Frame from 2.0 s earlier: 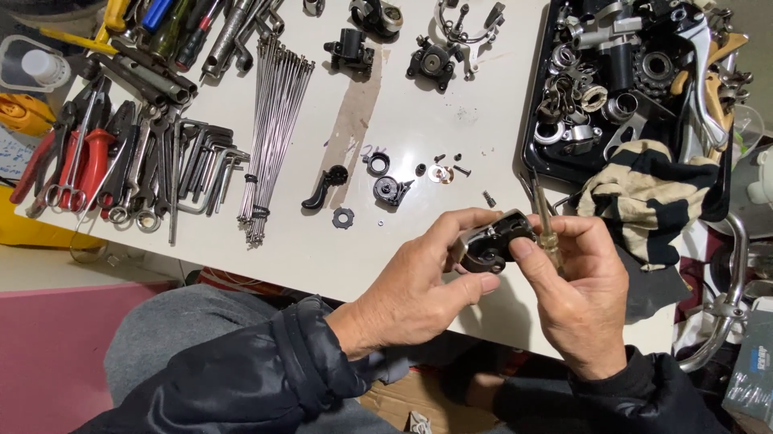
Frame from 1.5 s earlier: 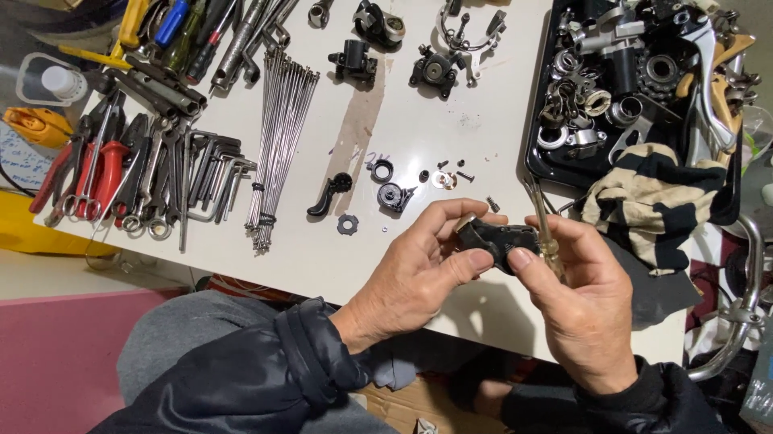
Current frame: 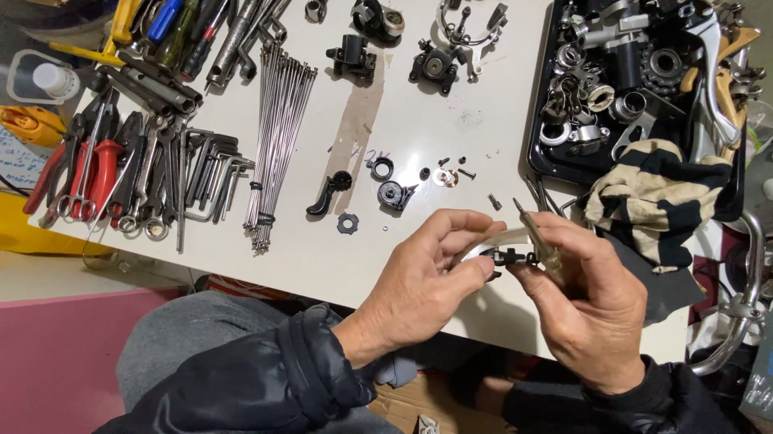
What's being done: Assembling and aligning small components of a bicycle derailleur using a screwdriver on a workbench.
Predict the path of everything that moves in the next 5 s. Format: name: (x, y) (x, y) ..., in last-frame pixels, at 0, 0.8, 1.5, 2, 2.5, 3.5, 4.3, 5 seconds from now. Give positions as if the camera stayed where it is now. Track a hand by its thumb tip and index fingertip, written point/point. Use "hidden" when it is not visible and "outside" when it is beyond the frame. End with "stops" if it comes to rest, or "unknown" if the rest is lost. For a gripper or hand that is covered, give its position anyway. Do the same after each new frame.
left hand: (489, 264)/(494, 231) (496, 266)/(505, 239) (500, 272)/(504, 238) (498, 267)/(504, 250) (499, 258)/(504, 245) (502, 266)/(511, 222) (498, 263)/(507, 221) (501, 273)/(505, 220)
right hand: (515, 266)/(542, 233) (519, 270)/(555, 245) (519, 272)/(553, 241) (519, 272)/(546, 237) (518, 262)/(549, 237) (522, 260)/(538, 248) (517, 255)/(533, 246) (520, 253)/(531, 233)

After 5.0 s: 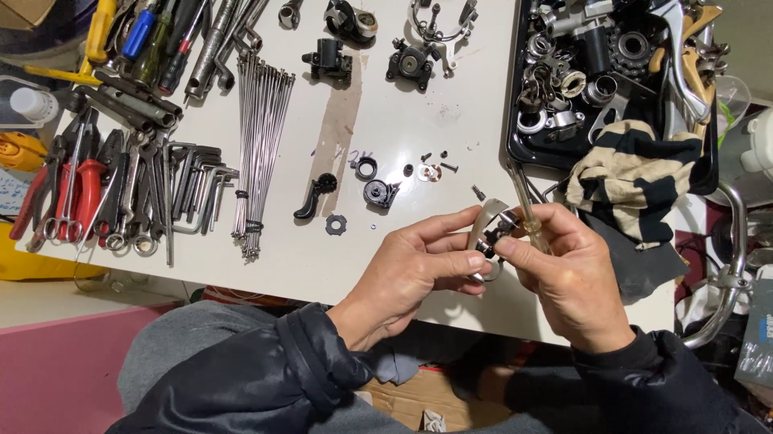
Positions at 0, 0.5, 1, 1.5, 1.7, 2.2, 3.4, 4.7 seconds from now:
black and silver bicycle shifter housing: (494, 235) (496, 238) (503, 251) (504, 247) (501, 240) (496, 238) (502, 222) (475, 207)
screwdriver with translucent yellowish handle: (531, 224) (537, 226) (540, 243) (542, 239) (544, 237) (538, 229) (552, 231) (547, 219)
left hand: (483, 262)/(486, 211) (481, 259)/(494, 214) (480, 263)/(503, 222) (480, 262)/(502, 218) (475, 260)/(496, 218) (475, 255)/(499, 230) (485, 256)/(493, 203) (463, 230)/(467, 181)
right hand: (502, 241)/(511, 222) (503, 246)/(520, 224) (504, 267)/(525, 250) (511, 255)/(525, 227) (510, 254)/(529, 220) (510, 250)/(521, 209) (518, 257)/(523, 198) (535, 233)/(532, 194)

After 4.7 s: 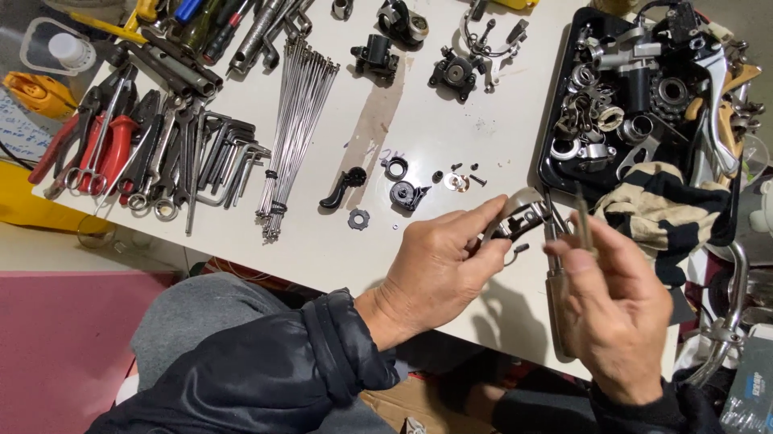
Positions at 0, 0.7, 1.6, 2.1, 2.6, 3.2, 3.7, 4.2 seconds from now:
black and silver bicycle shifter housing: (517, 222) (505, 206) (504, 203) (507, 203) stops
screwdriver with translucent yellowish handle: (586, 245) (539, 284) (534, 285) stops
left hand: (503, 242)/(513, 196) (487, 226)/(498, 185) (482, 226)/(487, 184) (482, 227)/(491, 184) (477, 222)/(491, 183) (480, 222)/(489, 180) (479, 223)/(489, 180) (486, 225)/(491, 183)
right hand: (573, 257)/(572, 218) (534, 293)/(541, 273) (536, 290)/(527, 264) (535, 291)/(535, 273) (547, 281)/(521, 278) (543, 287)/(529, 275) (543, 282)/(527, 278) (542, 284)/(525, 282)

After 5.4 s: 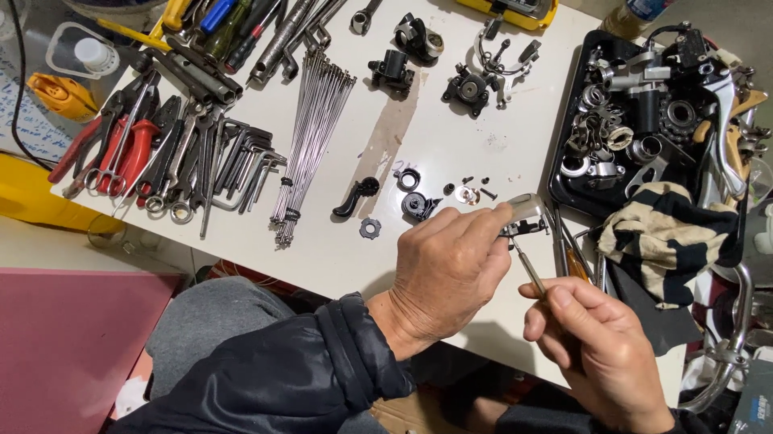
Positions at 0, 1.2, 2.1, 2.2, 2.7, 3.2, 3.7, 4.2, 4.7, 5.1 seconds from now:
black and silver bicycle shifter housing: (522, 218) (536, 251) (540, 265) (540, 264) (542, 263) (546, 259) (531, 256) (527, 245) (518, 231) (516, 230)
screwdriver with translucent yellowish handle: (542, 293) (583, 266) (586, 276) (587, 275) (592, 275) (596, 277) (581, 280) (576, 267) (569, 305) (568, 307)
left hand: (492, 232)/(508, 210) (529, 265)/(536, 252) (528, 270)/(530, 256) (527, 273)/(530, 253) (532, 276)/(537, 228) (535, 280)/(550, 217) (526, 284)/(532, 221) (536, 258)/(537, 223) (525, 246)/(530, 212) (519, 245)/(524, 208)
right hand: (558, 290)/(522, 291) (555, 260)/(551, 247) (549, 263)/(555, 251) (551, 264)/(554, 249) (557, 264)/(562, 240) (557, 268)/(563, 236) (535, 276)/(552, 246) (569, 279)/(566, 253) (559, 314)/(578, 295) (559, 316)/(574, 297)

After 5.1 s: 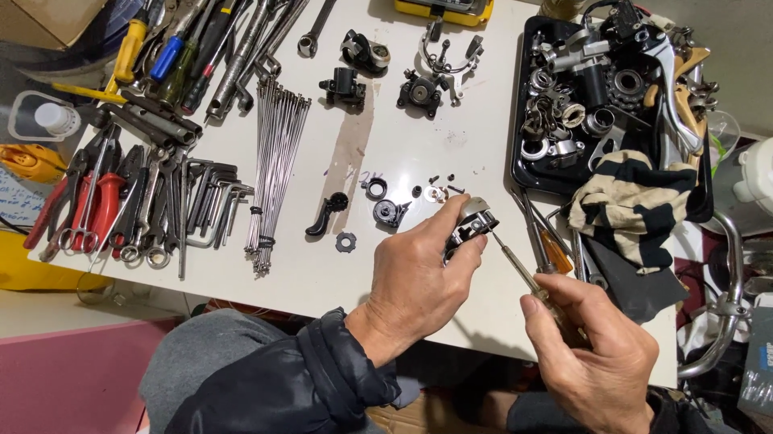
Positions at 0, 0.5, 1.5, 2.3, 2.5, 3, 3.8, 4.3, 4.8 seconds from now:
screwdriver with translucent yellowish handle: (537, 291) (534, 290) (533, 286) (527, 285) (528, 282) (532, 282) (523, 284) (522, 288) (518, 282)
left hand: (477, 238)/(476, 202) (469, 238)/(461, 198) (465, 239)/(459, 199) (463, 238)/(455, 201) (463, 241)/(456, 201) (464, 238)/(460, 204) (466, 242)/(461, 206) (466, 245)/(463, 212) (466, 245)/(456, 209)
right hand: (531, 300)/(542, 280) (525, 293)/(533, 278) (521, 297)/(543, 286) (534, 283)/(524, 306) (531, 284)/(528, 278) (526, 284)/(532, 283) (528, 286)/(523, 316) (515, 301)/(523, 290) (526, 283)/(511, 295)

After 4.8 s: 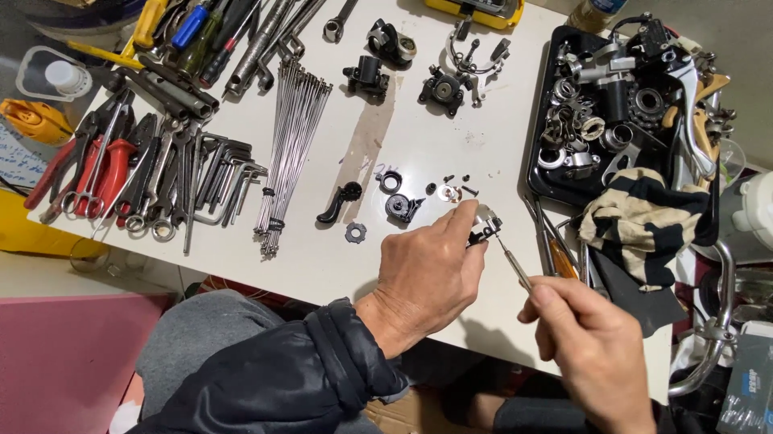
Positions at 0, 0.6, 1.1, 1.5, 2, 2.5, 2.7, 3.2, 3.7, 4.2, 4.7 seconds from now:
right hand: (539, 290)/(521, 300) (531, 302)/(540, 293) (538, 299)/(528, 288) (546, 286)/(537, 297) (548, 286)/(525, 298) (544, 281)/(536, 293) (529, 299)/(534, 292) (523, 304)/(532, 290) (536, 293)/(529, 284) (542, 288)/(520, 281) (531, 296)/(518, 298)

